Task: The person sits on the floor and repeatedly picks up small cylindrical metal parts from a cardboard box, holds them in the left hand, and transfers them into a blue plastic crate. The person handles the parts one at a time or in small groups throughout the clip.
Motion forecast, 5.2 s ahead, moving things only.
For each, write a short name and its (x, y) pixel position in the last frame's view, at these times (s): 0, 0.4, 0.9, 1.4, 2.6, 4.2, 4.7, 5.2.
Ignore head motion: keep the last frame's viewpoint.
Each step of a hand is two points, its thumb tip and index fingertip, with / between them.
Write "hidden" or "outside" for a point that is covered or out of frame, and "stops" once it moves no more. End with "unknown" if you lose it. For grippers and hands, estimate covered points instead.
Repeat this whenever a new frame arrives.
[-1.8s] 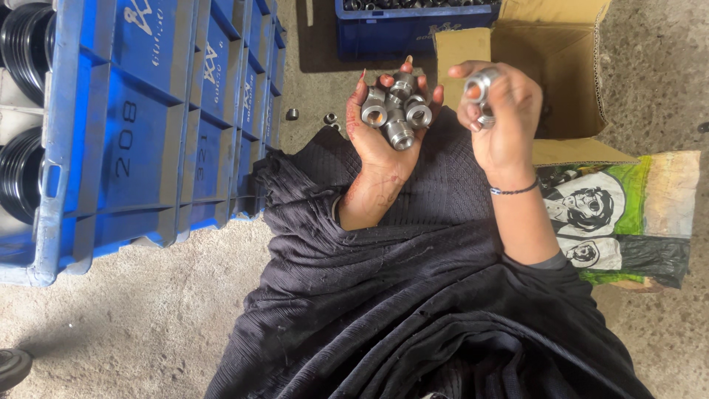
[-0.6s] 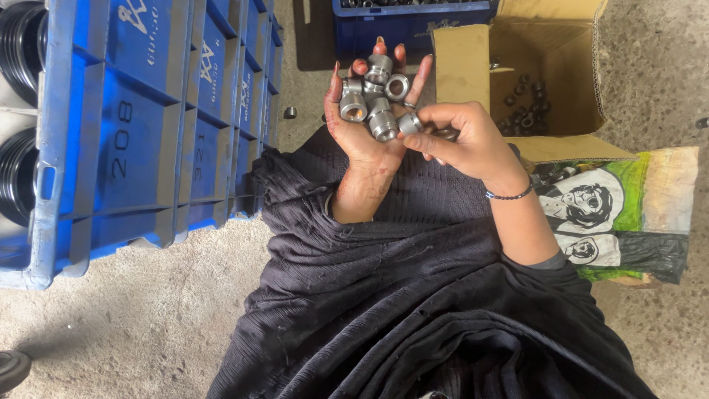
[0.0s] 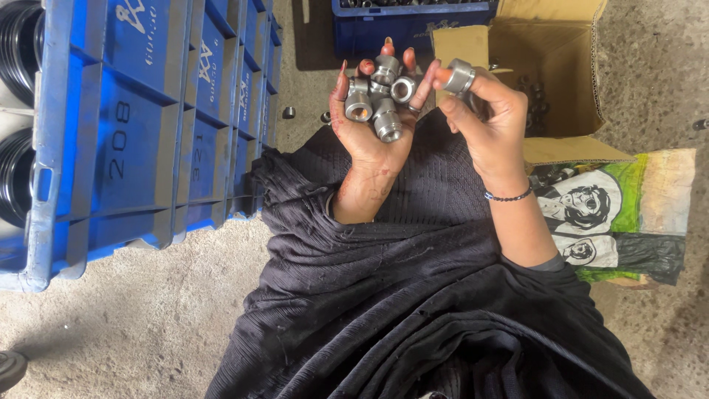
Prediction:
bunch of cylindrical metal parts: (376, 100) (382, 103) (385, 104) (380, 101) (369, 98) (395, 78) (372, 86) (382, 93)
cylindrical steel nut: (479, 106) (483, 103) (480, 105) (479, 105) (515, 99) hidden hidden hidden
cylindrical steel nut: (459, 78) (462, 77) (456, 80) (455, 82) (492, 80) hidden hidden hidden
cylindrical steel nut: (404, 89) (410, 95) (414, 97) (410, 96) (396, 88) (421, 69) (400, 76) (413, 94)
left hand: (340, 74)/(367, 77) (346, 74)/(375, 80) (349, 75)/(378, 79) (344, 68)/(374, 77) (332, 74)/(357, 79) (359, 51)/(386, 60) (334, 68)/(360, 64) (346, 66)/(372, 73)
right hand: (441, 99)/(440, 79) (440, 92)/(447, 72) (435, 94)/(442, 74) (432, 100)/(440, 77) (467, 96)/(504, 67) unknown

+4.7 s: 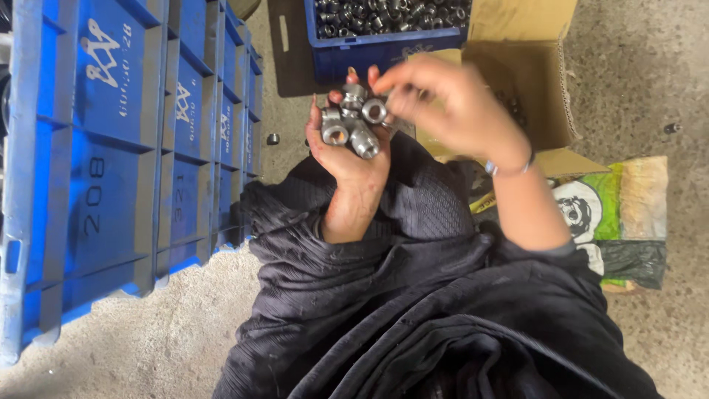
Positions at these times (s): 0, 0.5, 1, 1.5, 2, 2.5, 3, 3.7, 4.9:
bunch of cylindrical metal parts: (349, 122) (358, 130) (354, 132) (359, 134) (364, 138) (363, 140) (368, 141) (367, 140) (359, 138)
cylindrical steel nut: (376, 111) (388, 130) (415, 116) (427, 124) (444, 110) (442, 102) (440, 111) (443, 109) (429, 122)
left hand: (312, 107)/(336, 103) (322, 106)/(348, 113) (319, 113)/(345, 112) (325, 110)/(350, 114) (330, 111)/(356, 122) (329, 115)/(354, 120) (335, 113)/(361, 124) (334, 112)/(362, 123) (320, 114)/(352, 118)
right hand: (402, 100)/(392, 83) (388, 142)/(396, 118) (410, 130)/(403, 122) (413, 142)/(415, 121) (456, 110)/(433, 109) (452, 107)/(434, 100) (464, 97)/(439, 114) (466, 98)/(437, 101) (410, 140)/(417, 124)

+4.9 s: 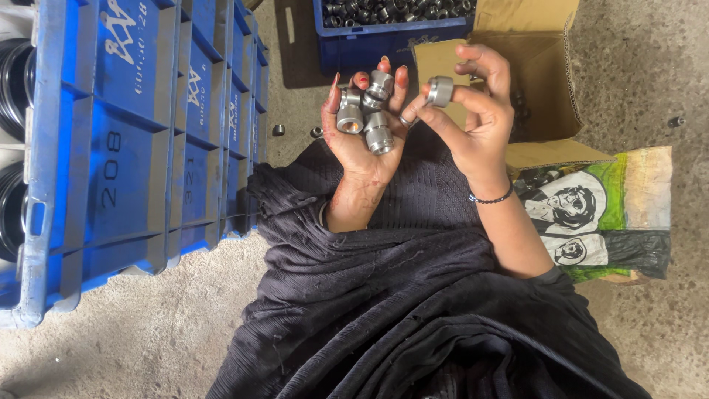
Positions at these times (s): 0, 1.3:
cylindrical steel nut: (439, 92) (456, 79)
right hand: (420, 111)/(427, 95) (478, 67)/(452, 78)

